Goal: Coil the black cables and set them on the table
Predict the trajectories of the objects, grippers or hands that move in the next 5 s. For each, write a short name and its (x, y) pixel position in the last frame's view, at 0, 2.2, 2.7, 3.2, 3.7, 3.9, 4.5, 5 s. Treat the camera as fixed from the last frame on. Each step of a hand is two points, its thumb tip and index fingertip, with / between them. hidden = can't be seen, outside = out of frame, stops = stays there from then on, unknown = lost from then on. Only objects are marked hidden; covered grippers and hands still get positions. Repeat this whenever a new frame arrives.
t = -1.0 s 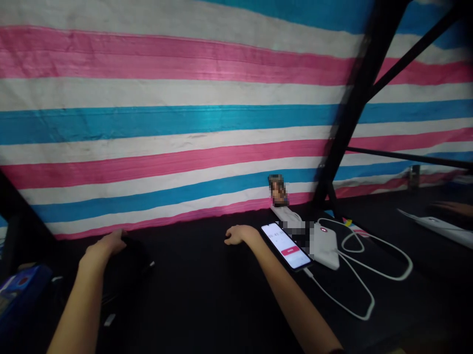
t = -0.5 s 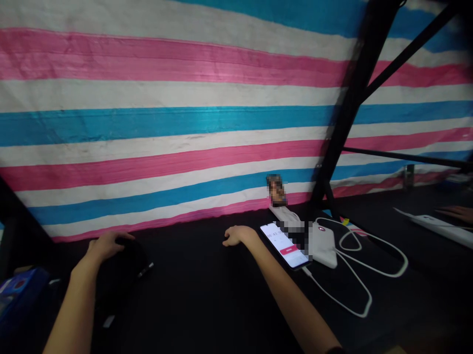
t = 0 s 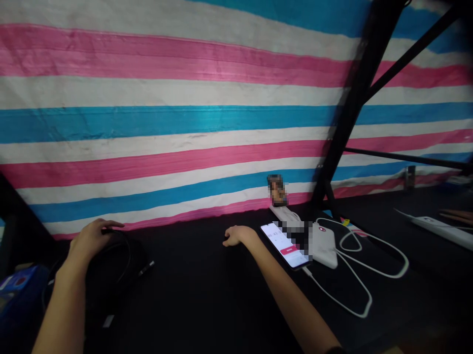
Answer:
black cable: (103, 264) (163, 226) (193, 205) (188, 207) (181, 221) (185, 217) (197, 208) (188, 210)
right hand: (224, 246)/(226, 239) (207, 211)/(190, 231) (244, 169)/(234, 182) (233, 178)/(216, 191) (220, 186)/(208, 201) (227, 180)/(211, 192) (225, 179)/(211, 190) (213, 188)/(198, 199)

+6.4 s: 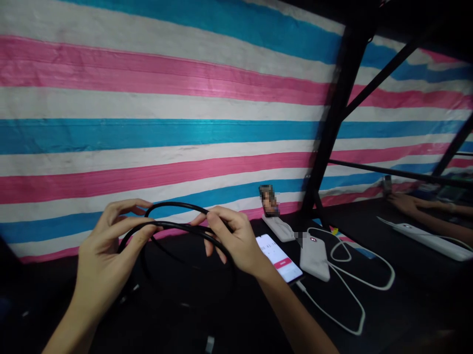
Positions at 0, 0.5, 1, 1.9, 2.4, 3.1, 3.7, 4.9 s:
black cable: (182, 250) (183, 253) (180, 254) (180, 249) (175, 225) (182, 191) (167, 239) (182, 247)
left hand: (154, 224)/(158, 225) (158, 225)/(165, 225) (166, 230)/(173, 230) (163, 226)/(168, 229) (127, 208)/(132, 215) (35, 188)/(44, 206) (142, 208)/(138, 215) (174, 222)/(161, 244)
right hand: (206, 215)/(188, 219) (198, 219)/(183, 231) (190, 227)/(181, 252) (192, 221)/(175, 223) (223, 190)/(214, 188) (296, 178)/(294, 168) (193, 208)/(176, 212) (189, 227)/(181, 218)

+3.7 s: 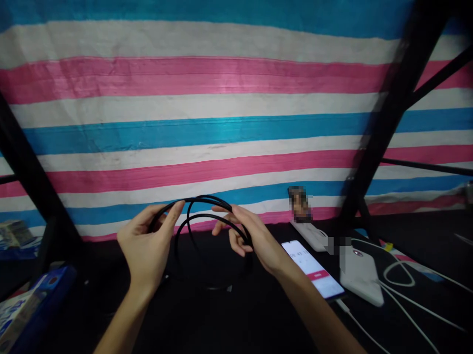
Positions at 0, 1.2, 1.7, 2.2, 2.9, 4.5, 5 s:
black cable: (204, 236) (215, 245) (219, 233) (213, 239) (215, 223) (213, 257) (222, 264)
left hand: (181, 204)/(177, 210) (207, 219)/(195, 240) (202, 215)/(198, 229) (198, 209)/(170, 206) (201, 211)/(187, 231) (188, 221)/(195, 206) unknown
right hand: (229, 207)/(210, 210) (222, 226)/(214, 216) (228, 220)/(226, 235) (229, 247)/(222, 253) (247, 196)/(242, 186) (232, 242)/(207, 237) (228, 234)/(214, 247)

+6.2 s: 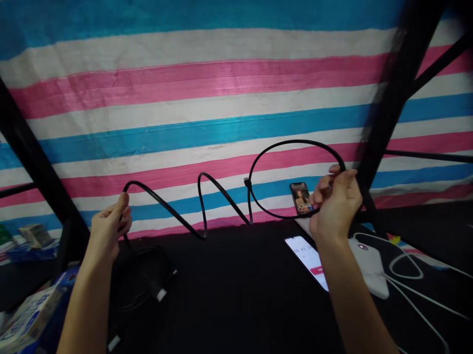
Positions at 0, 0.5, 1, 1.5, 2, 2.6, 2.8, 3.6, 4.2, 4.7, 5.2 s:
black cable: (223, 197) (207, 234) (224, 233) (226, 238) (204, 224) (219, 217) (215, 205) (212, 236) (212, 241) (211, 236) (218, 243)
left hand: (129, 192)/(121, 219) (193, 209)/(189, 219) (221, 237)/(207, 203) (224, 235)/(218, 229) (185, 214)/(185, 212) (222, 221)/(234, 225) (196, 210)/(198, 228) (200, 219)/(191, 233) (206, 219)/(194, 234) (199, 231)/(191, 241) (208, 247)/(202, 247)
right hand: (352, 164)/(328, 173) (230, 203)/(220, 210) (228, 233)/(224, 230) (234, 231)/(226, 230) (231, 210)/(223, 221) (244, 212)/(230, 219) (242, 197)/(237, 193) (225, 218)/(226, 214) (224, 214)/(219, 208) (231, 233)/(232, 239) (234, 243)/(232, 233)

